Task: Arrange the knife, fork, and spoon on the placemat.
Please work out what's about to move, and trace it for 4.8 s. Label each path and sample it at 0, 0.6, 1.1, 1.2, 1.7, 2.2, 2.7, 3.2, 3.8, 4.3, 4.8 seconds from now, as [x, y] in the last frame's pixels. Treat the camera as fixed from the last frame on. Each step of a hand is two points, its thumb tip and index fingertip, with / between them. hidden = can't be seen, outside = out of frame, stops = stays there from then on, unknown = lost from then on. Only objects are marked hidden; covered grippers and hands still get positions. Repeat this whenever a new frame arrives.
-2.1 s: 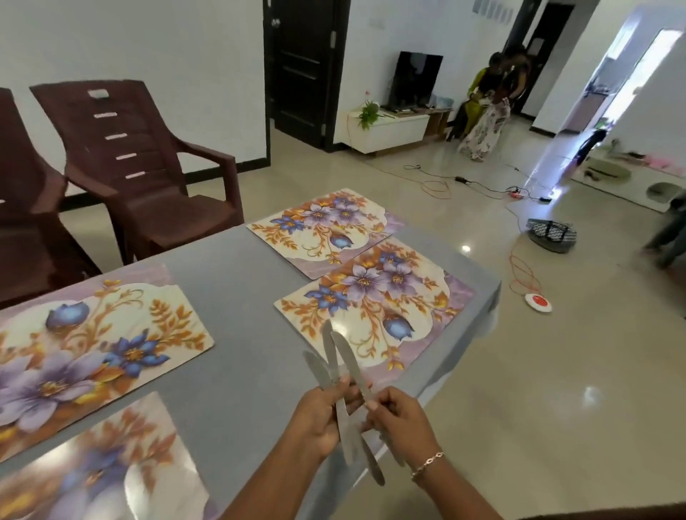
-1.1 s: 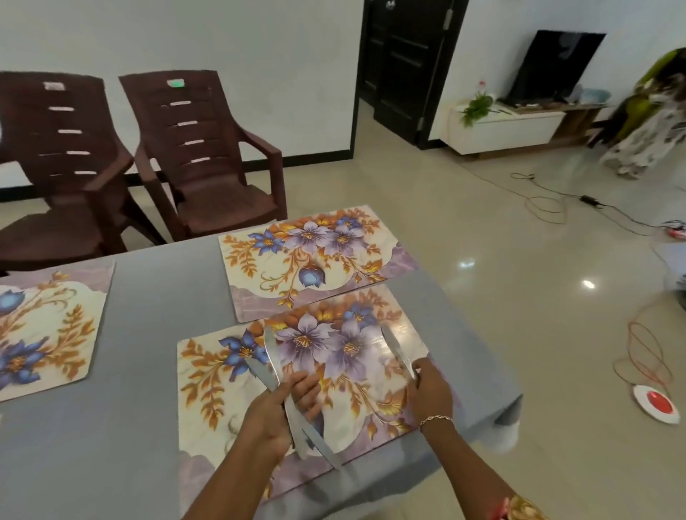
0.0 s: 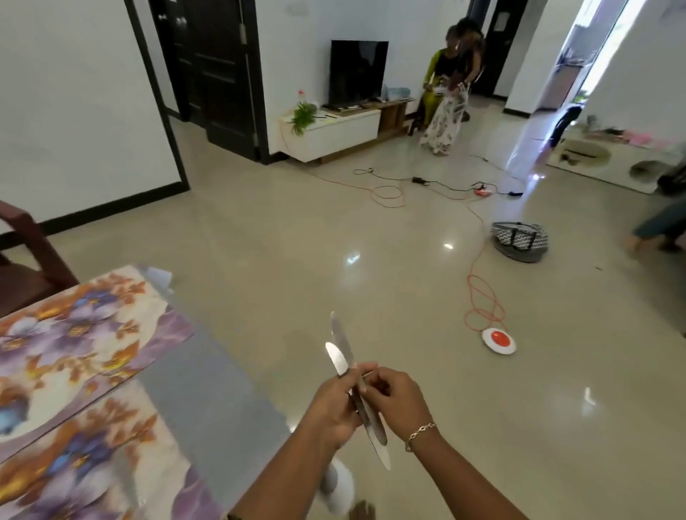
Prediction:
silver table knife: [357, 378] [404, 267] [372, 208] [357, 204] [241, 176] [131, 171] [27, 213] outside outside outside outside
silver table knife: [358, 405] [394, 276] [364, 225] [351, 217] [236, 181] [132, 167] [41, 197] outside outside outside outside
left hand: [358, 363]/[378, 369] [385, 280]/[386, 274] [349, 237]/[349, 231] [334, 228]/[336, 222] [234, 195]/[227, 195] [130, 191]/[128, 183] [40, 232]/[38, 221] outside outside outside outside
right hand: [357, 387]/[363, 395] [415, 272]/[414, 271] [380, 212]/[382, 209] [363, 205]/[366, 204] [248, 177]/[251, 177] [138, 173]/[143, 171] [34, 211]/[40, 205] outside outside outside outside

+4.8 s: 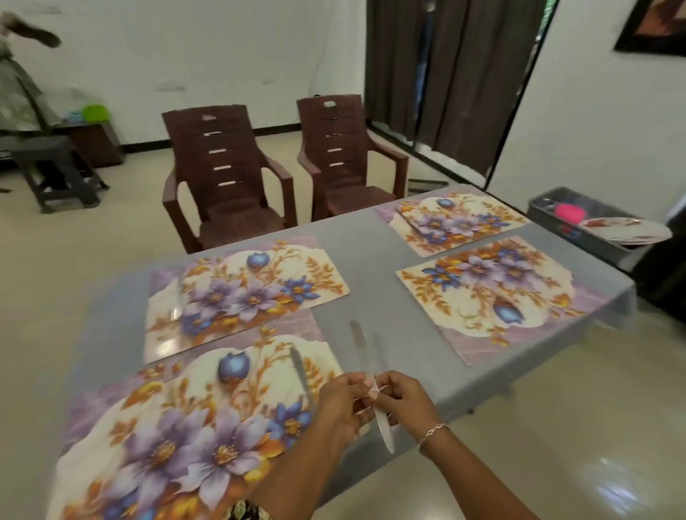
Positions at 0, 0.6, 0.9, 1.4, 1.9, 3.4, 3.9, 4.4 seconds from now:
silver table knife: [372, 386] [540, 312] [569, 273] [566, 262] [569, 252] hidden hidden hidden
left hand: [368, 389]/[371, 381] [497, 322]/[504, 316] [513, 287]/[521, 281] [513, 270]/[523, 266] [584, 259]/[591, 258] [608, 182]/[613, 178] [559, 190]/[563, 189] [539, 211]/[535, 212]
right hand: [367, 391]/[370, 392] [541, 344]/[538, 340] [565, 299]/[571, 296] [563, 279]/[561, 275] [601, 274]/[592, 266] [634, 187]/[633, 184] [601, 180]/[596, 182] [576, 181]/[572, 185]

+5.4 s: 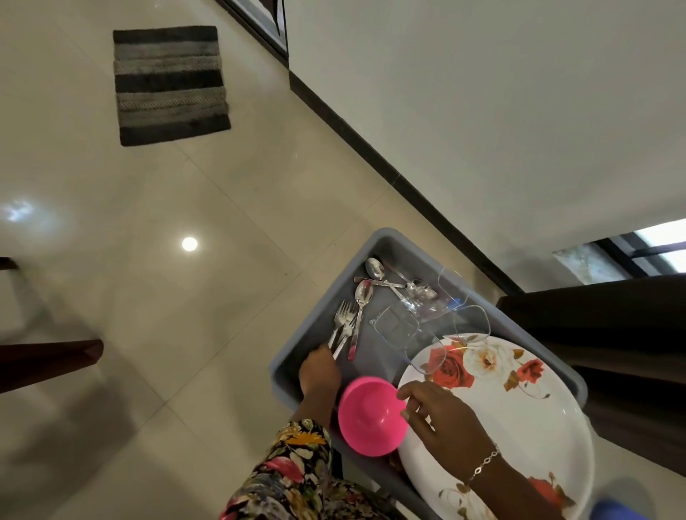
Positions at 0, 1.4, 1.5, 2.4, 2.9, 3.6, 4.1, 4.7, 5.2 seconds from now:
silver fork: [337, 330] outside outside hidden hidden outside outside outside outside
silver fork: [337, 330] outside hidden hidden hidden hidden outside hidden hidden
silver fork: [337, 330] outside outside hidden hidden outside outside hidden hidden
silver fork: [337, 330] outside outside hidden hidden outside outside hidden hidden
left hand: [324, 359]/[324, 356] outside outside unknown
right hand: [401, 406]/[391, 394] outside outside unknown

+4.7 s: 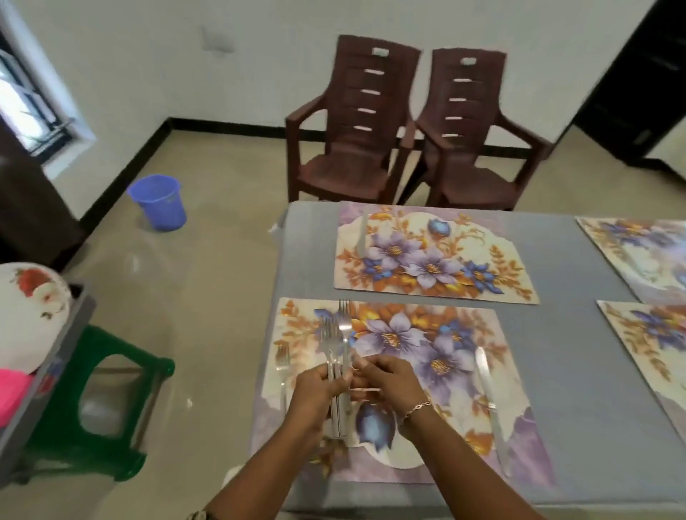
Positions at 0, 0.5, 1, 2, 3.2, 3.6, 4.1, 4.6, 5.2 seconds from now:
silver fork: [345, 362] [654, 429] outside [664, 376] stops
silver fork: [336, 381] [612, 441] [659, 405] outside outside outside outside outside [658, 165]
silver fork: [331, 381] [600, 441] [647, 405] outside outside outside outside outside outside
left hand: [353, 376]/[358, 371] [624, 447]/[637, 451] [663, 402]/[667, 405] outside outside outside outside outside [680, 186]/[682, 183]
right hand: [355, 365]/[353, 372] [653, 429]/[656, 430] outside outside outside outside outside outside [648, 173]/[654, 170]

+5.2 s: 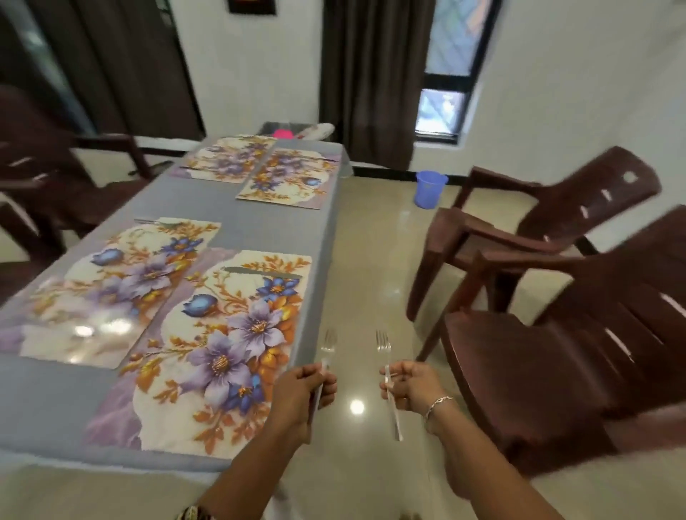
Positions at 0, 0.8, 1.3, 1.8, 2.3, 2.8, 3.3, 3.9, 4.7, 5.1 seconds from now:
silver fork: [390, 386] [229, 399] [187, 440] [186, 430] [186, 430] hidden hidden hidden hidden hidden
silver fork: [319, 386] [158, 481] [119, 512] [177, 409] [304, 243] [329, 184] [294, 193] [305, 197] hidden hidden
left hand: [323, 376]/[325, 372] [151, 475]/[150, 470] [114, 498]/[108, 498] [171, 407]/[163, 411] [301, 254]/[301, 248] [308, 200]/[311, 196] [275, 197]/[275, 192] [283, 178]/[283, 174] [344, 113]/[345, 112] [321, 101]/[323, 100]
right hand: [388, 392]/[380, 379] [241, 400]/[226, 398] [196, 437]/[182, 435] [192, 405]/[199, 404] [309, 258]/[311, 248] [330, 193]/[332, 189] [304, 199]/[300, 194] [299, 182]/[301, 178] [364, 120]/[363, 118] [346, 102]/[346, 101]

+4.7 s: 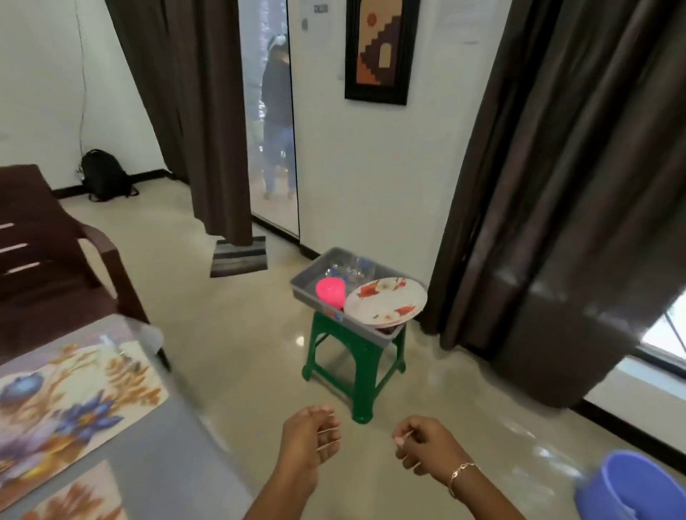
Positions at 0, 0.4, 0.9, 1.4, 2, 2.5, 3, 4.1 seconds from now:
left hand: [332, 412]/[335, 411] [344, 301]/[348, 301] [324, 258]/[328, 257] [317, 258]/[316, 253] [325, 286]/[322, 285] [327, 272]/[330, 270] [337, 271]/[344, 267] [328, 263]/[329, 268]
right hand: [402, 445]/[396, 447] [412, 315]/[409, 316] [369, 261]/[367, 260] [350, 251]/[348, 249] [342, 256]/[338, 250] [344, 253]/[341, 246] [347, 258]/[344, 250] [342, 259]/[340, 252]

